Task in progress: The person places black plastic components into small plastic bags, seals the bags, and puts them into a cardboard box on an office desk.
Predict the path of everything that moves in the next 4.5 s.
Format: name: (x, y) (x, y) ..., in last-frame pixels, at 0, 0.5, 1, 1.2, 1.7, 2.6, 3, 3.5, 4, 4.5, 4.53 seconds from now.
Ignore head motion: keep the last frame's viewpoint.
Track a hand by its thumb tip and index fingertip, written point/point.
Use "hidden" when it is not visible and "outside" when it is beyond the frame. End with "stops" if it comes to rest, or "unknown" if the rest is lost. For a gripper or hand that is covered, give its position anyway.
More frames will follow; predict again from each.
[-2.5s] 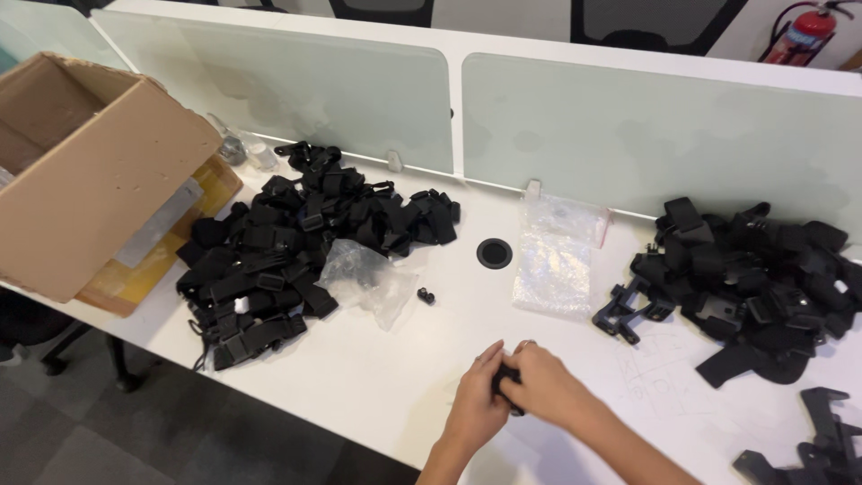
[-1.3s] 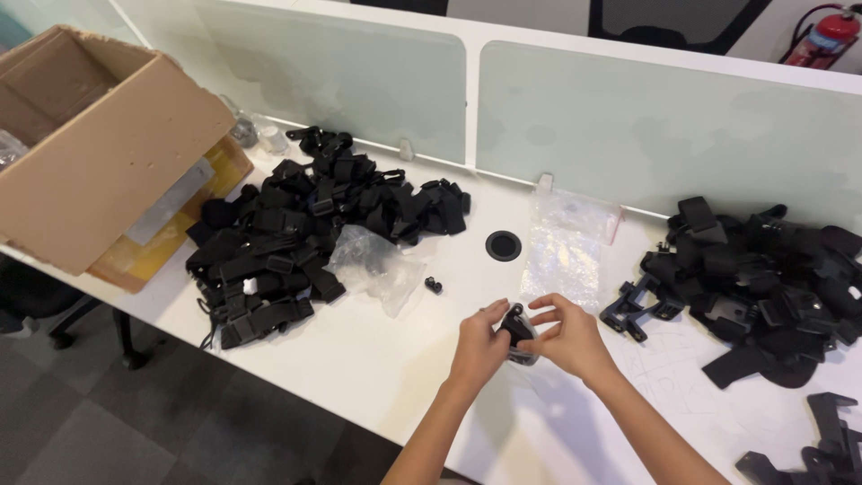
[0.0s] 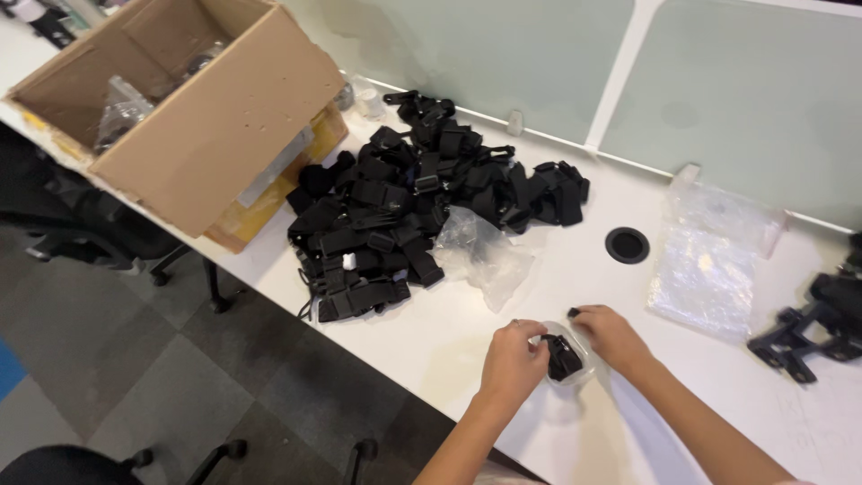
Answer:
clear zip bag of black components: (564, 360) (570, 367) (571, 363) (574, 366) (564, 373) (590, 370) (596, 373) (590, 369) (578, 369) stops
small black thumb screw: (574, 313) (563, 354) (573, 351) (575, 352) (566, 357) (579, 358) (585, 358) (580, 353) (578, 351) hidden hidden
left hand: (543, 343)/(545, 330) (551, 349)/(557, 333) (567, 343)/(545, 338) (550, 371)/(546, 346) (539, 348)/(543, 339) (574, 377)/(568, 355) (585, 366)/(579, 361) (567, 364)/(573, 346) (550, 342)/(547, 322) (556, 338)/(544, 299) (556, 338)/(543, 298)
right hand: (579, 326)/(571, 318) (576, 356)/(581, 335) (594, 377)/(605, 367) (605, 372)/(616, 361) (623, 387)/(615, 375) (628, 366)/(637, 362) (645, 370)/(648, 356) (657, 359)/(650, 343) (633, 380)/(636, 374) (639, 382)/(643, 379) (639, 382)/(643, 380)

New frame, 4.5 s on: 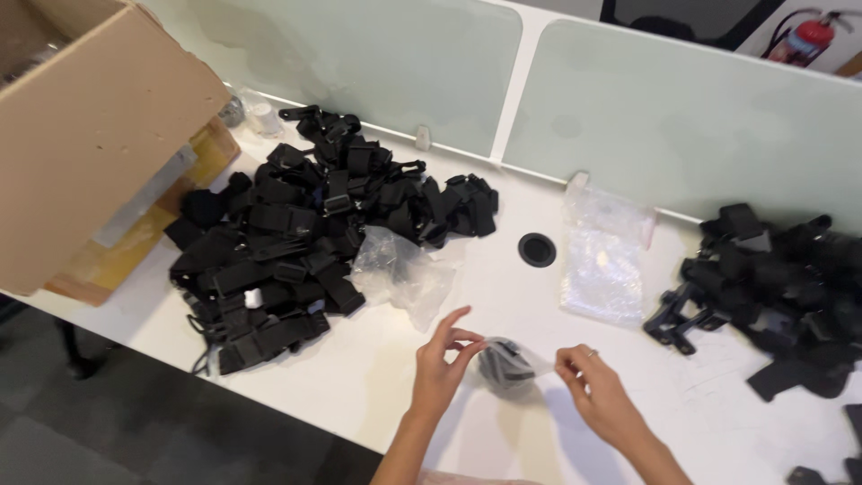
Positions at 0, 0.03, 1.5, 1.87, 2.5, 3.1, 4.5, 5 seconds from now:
clear zip bag of black components: (508, 365) (507, 364) (512, 372) (516, 378) (550, 389) (551, 422) (315, 261) (339, 181)
left hand: (483, 343)/(468, 308) (483, 343)/(467, 307) (489, 351)/(483, 349) (497, 372)/(491, 364) (542, 370)/(530, 363) (550, 390)/(551, 386) (156, 220)/(135, 207) outside
right hand: (559, 370)/(562, 367) (559, 371)/(562, 367) (545, 383)/(546, 370) (548, 382)/(549, 378) (572, 380)/(575, 373) (565, 393)/(568, 386) (318, 231)/(344, 235) (381, 136)/(361, 152)

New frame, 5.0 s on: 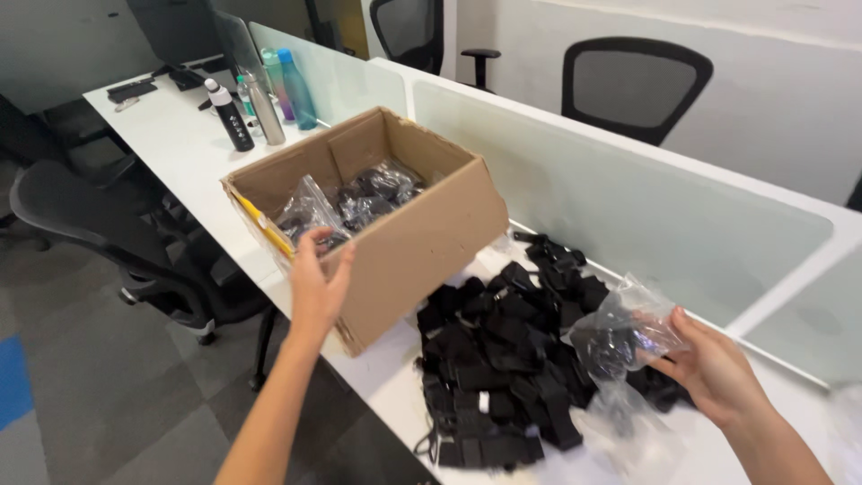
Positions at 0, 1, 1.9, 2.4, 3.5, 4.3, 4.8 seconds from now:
clear zip bag of black components: (620, 334) (327, 206) (313, 253) (331, 289) (322, 271) (351, 239) hidden
left hand: (352, 247)/(328, 233) (323, 249)/(322, 241) (323, 247)/(323, 241) (320, 255)/(324, 242) (306, 261)/(310, 255) (499, 281)/(505, 240) outside/(663, 440)
right hand: (681, 310)/(651, 316) (358, 179)/(353, 197) (318, 250)/(310, 245) (368, 290)/(356, 305) (319, 292)/(352, 294) (538, 286)/(557, 250) outside

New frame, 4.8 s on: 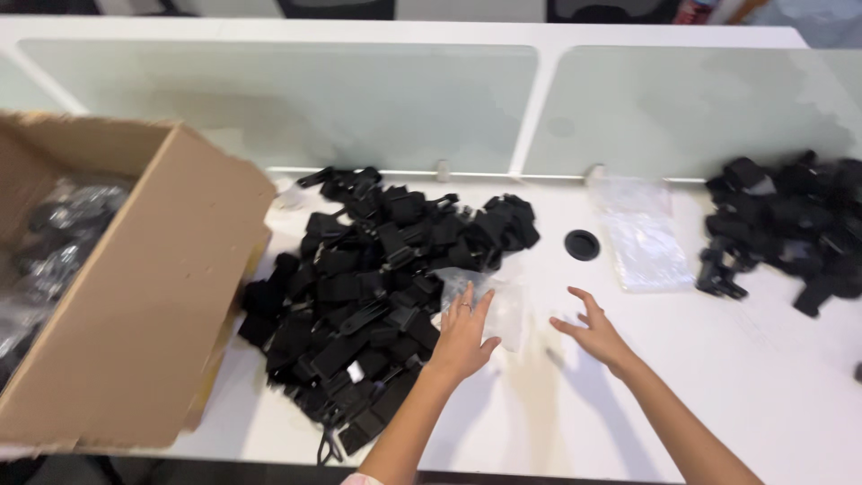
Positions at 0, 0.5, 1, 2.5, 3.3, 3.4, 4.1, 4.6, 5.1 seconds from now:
empty clear zip bag: (649, 251) (649, 251) (649, 251) (666, 262) (723, 259) (725, 259) (715, 243) (720, 249) (719, 251)
left hand: (498, 342)/(490, 291) (540, 341)/(534, 294) (608, 327)/(601, 288) (656, 281)/(641, 274) (707, 266)/(700, 266) (702, 260)/(699, 265) (723, 272)/(711, 270) (731, 274)/(722, 271) (723, 273)/(715, 269)
right hand: (550, 321)/(569, 289) (618, 342)/(633, 309) (671, 302)/(669, 270) (677, 296)/(671, 292) (762, 264)/(749, 266) (761, 265)/(744, 269) (736, 271)/(722, 268) (740, 268)/(731, 271) (725, 272)/(716, 279)

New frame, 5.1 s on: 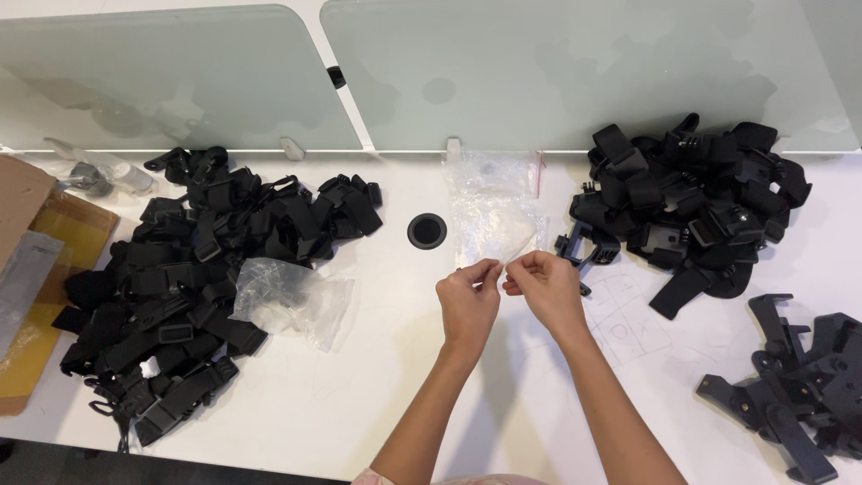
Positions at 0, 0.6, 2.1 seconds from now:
left hand: (496, 266)/(495, 260) (508, 276)/(508, 268) (476, 255)/(470, 239)

